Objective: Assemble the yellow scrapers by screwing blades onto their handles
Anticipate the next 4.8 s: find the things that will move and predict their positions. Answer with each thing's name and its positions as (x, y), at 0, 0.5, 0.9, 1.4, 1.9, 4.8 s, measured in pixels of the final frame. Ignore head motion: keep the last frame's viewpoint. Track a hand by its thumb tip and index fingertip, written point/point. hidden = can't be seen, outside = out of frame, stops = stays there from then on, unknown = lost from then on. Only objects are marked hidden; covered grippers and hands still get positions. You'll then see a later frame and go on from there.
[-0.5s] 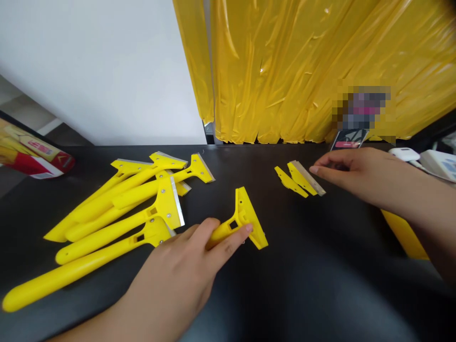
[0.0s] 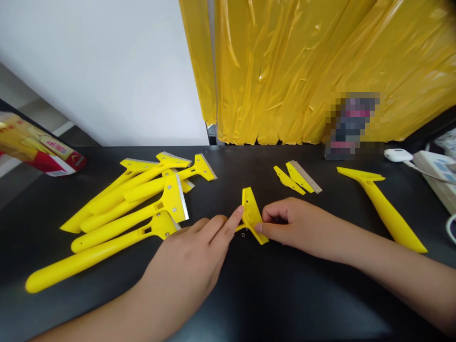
yellow scraper handle without blade: (239, 227) (231, 222) (232, 218) (235, 223) (235, 222) (340, 175)
small red-handled screwdriver: hidden hidden hidden (303, 205) (288, 215) (334, 210)
assembled yellow scraper with blade: (104, 251) (104, 251) (104, 251) (104, 251) (104, 251) (139, 292)
left hand: (219, 239)/(244, 211) (220, 236)/(240, 206) (223, 232)/(237, 201) (223, 236)/(240, 208) (222, 235)/(242, 209) (178, 261)/(172, 264)
right hand: (253, 229)/(270, 239) (254, 221)/(264, 230) (254, 217)/(253, 221) (294, 182)/(282, 194) (297, 218)/(293, 224) (344, 197)/(324, 200)

